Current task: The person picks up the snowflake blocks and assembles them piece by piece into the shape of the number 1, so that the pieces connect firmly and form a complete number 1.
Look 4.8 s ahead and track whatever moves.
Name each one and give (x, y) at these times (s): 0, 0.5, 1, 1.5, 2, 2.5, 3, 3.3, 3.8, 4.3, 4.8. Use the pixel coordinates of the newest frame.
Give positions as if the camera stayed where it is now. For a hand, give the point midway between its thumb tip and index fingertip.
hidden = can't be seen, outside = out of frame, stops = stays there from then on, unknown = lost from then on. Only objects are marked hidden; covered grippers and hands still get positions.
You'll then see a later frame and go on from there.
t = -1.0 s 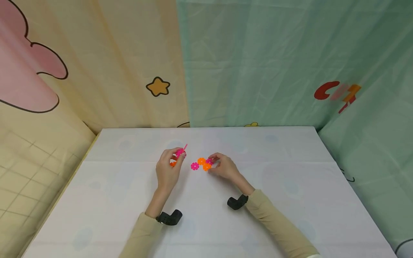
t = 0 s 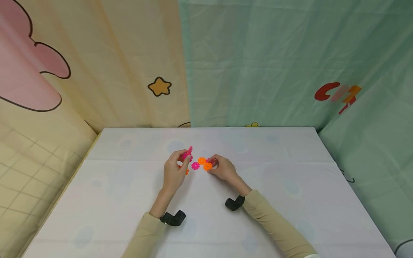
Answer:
pink and orange snowflake block chain: (187, 158) (187, 159) (190, 162) (191, 163) (194, 165) (196, 166) (197, 167) (198, 167) (200, 166) stops
orange snowflake block: (208, 166) (209, 167) (211, 165) (212, 162) (213, 156) (211, 157) (211, 157) (211, 156) (213, 157) stops
left hand: (188, 154) (189, 157) (194, 160) (196, 161) (199, 163) (202, 165) (203, 166) (204, 166) (205, 167) stops
right hand: (207, 168) (209, 167) (211, 166) (211, 161) (212, 155) (210, 156) (210, 156) (210, 155) (211, 156) (212, 159) (214, 158)

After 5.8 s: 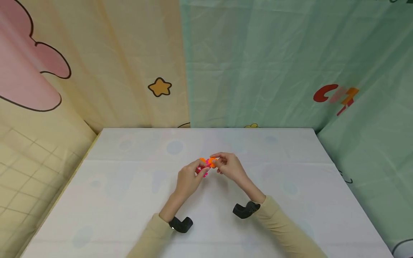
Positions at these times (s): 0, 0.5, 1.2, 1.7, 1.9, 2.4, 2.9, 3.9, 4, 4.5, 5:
pink and orange snowflake block chain: (199, 171) (194, 171) (186, 170) (180, 171) (181, 171) (186, 170) (187, 167) (188, 166) stops
orange snowflake block: (212, 163) (206, 163) (196, 161) (188, 158) (189, 157) (194, 157) (197, 156) (198, 158) stops
pink snowflake block: (209, 163) (209, 163) (209, 163) (209, 163) (209, 163) (209, 163) (209, 161) (210, 161) (211, 161) (213, 162) (212, 154)
left hand: (206, 169) (202, 168) (192, 166) (186, 164) (186, 162) (192, 161) (194, 161) (195, 161) (195, 161) (198, 162) (199, 164)

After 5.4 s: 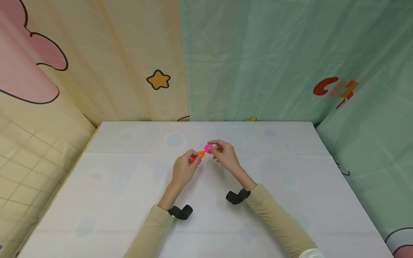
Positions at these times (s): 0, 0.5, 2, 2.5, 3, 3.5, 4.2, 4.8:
pink and orange snowflake block chain: (192, 161) (193, 161) (197, 160) (195, 161) (183, 160) (183, 157) (185, 155) (187, 155)
orange snowflake block: (200, 153) (202, 153) (206, 156) (201, 157) (190, 150) (189, 149) (191, 146) (193, 146)
pink snowflake block: (208, 148) (208, 150) (212, 152) (207, 153) (195, 145) (195, 143) (197, 141) (199, 142)
left hand: (199, 157) (200, 159) (206, 159) (203, 157) (192, 151) (192, 148) (194, 145) (197, 146)
right hand: (206, 147) (207, 148) (210, 150) (205, 150) (207, 149) (203, 151) (200, 155) (205, 152)

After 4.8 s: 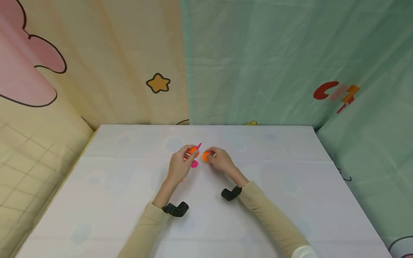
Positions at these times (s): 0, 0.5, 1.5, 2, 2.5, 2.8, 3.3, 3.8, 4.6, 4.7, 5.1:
pink and orange snowflake block chain: (187, 159) (189, 158) (190, 159) (193, 160) (193, 161) (194, 162) (194, 162) (194, 163) (180, 169) (178, 170) (174, 179)
orange snowflake block: (193, 150) (193, 151) (197, 154) (199, 155) (199, 155) (198, 156) (197, 158) (199, 159) (185, 161) (182, 160) hidden
pink snowflake block: (199, 146) (200, 146) (203, 150) (205, 151) (205, 151) (205, 151) (206, 153) (205, 156) (190, 154) (187, 153) (184, 156)
orange snowflake block: (206, 156) (211, 151) (211, 146) (212, 147) (211, 146) (211, 146) (212, 149) (211, 152) (195, 149) (193, 148) (189, 150)
left hand: (197, 150) (197, 149) (202, 153) (204, 154) (204, 154) (205, 154) (206, 156) (205, 156) (192, 153) (190, 152) (187, 154)
right hand: (204, 156) (209, 149) (210, 144) (210, 145) (209, 144) (210, 144) (210, 147) (210, 148) (205, 150) (203, 152) (194, 161)

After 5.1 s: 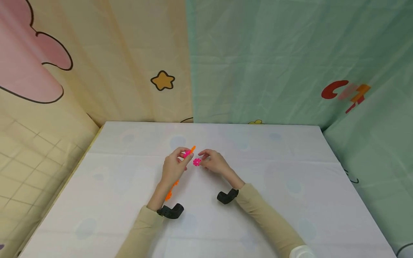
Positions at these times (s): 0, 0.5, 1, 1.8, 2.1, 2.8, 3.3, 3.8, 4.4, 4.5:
pink and orange snowflake block chain: (177, 177) (179, 176) (182, 175) hidden hidden hidden (171, 190) (173, 190) (195, 181) (195, 180)
pink snowflake block: (187, 154) (188, 151) (192, 152) (197, 155) (200, 156) (203, 157) (205, 158) (207, 160) (206, 157) (207, 156)
orange snowflake block: (193, 149) (193, 147) (197, 148) (204, 151) (207, 152) (210, 152) (211, 154) stops
pink snowflake block: (197, 162) (197, 162) (204, 162) (214, 147) (214, 148) (217, 149) (217, 151) (217, 152) (218, 149) (219, 148)
left hand: (190, 153) (191, 150) (195, 151) (201, 154) (204, 154) (207, 155) (209, 156) stops
right hand: (198, 160) (196, 163) (204, 160) (212, 144) (213, 144) (215, 145) (215, 147) (216, 148) (216, 147) (217, 146)

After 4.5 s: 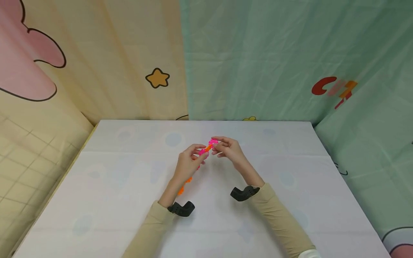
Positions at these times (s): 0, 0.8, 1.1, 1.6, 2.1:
pink and orange snowflake block chain: (191, 176) (197, 171) (201, 168) (208, 166) (207, 166)
pink snowflake block: (203, 152) (211, 147) (211, 144) (211, 142) (208, 143)
orange snowflake block: (208, 148) (216, 142) (215, 138) (211, 137) (208, 138)
pink snowflake block: (214, 143) (220, 137) (217, 133) (212, 133) (208, 134)
left hand: (206, 151) (200, 163) (203, 160) stops
right hand: (212, 142) (219, 135) (216, 131) (212, 131) (209, 132)

